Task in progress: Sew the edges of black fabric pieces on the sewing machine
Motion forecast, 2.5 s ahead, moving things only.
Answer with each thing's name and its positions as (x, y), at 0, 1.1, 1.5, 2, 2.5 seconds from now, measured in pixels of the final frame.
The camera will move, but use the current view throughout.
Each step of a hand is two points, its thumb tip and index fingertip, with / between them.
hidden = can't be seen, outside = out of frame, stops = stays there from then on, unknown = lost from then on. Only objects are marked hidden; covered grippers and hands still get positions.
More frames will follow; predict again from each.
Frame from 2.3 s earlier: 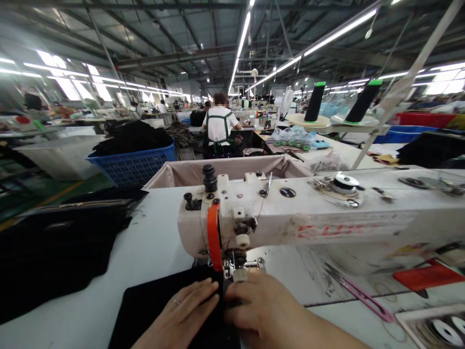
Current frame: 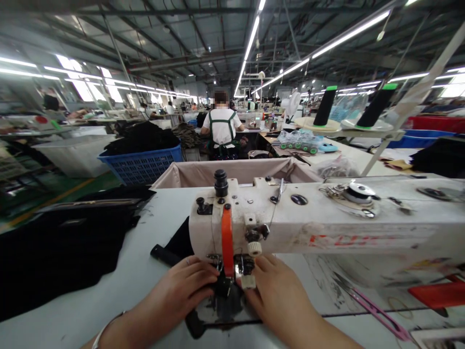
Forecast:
black fabric piece with zipper: (187, 254) (181, 270) (180, 264) (181, 260) (182, 260)
left hand: (215, 288)/(220, 282) (225, 292)/(232, 294) (227, 282)/(231, 289) (223, 274)/(229, 281) (223, 274)/(230, 278)
right hand: (249, 279)/(245, 279) (240, 299)/(230, 297) (240, 290)/(229, 291) (241, 283)/(228, 282) (239, 281)/(229, 281)

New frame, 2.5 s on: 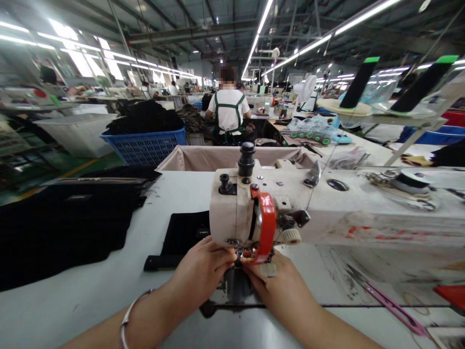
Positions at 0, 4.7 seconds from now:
black fabric piece with zipper: (190, 242) (182, 301)
left hand: (232, 258)/(239, 262) (167, 342)/(180, 315)
right hand: (248, 266)/(238, 265) outside/(195, 342)

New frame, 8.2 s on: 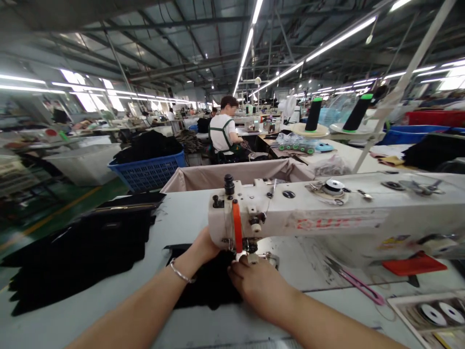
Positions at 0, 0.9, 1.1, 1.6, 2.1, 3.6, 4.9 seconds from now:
black fabric piece with zipper: (206, 277) (202, 284) (202, 281) (201, 280) (200, 278) (200, 263) (194, 242)
right hand: (237, 279)/(229, 275) (237, 297)/(229, 282) (237, 293)/(230, 280) (256, 290)/(235, 285) (253, 279)/(248, 280) (252, 292)/(239, 289) (250, 283)/(237, 274)

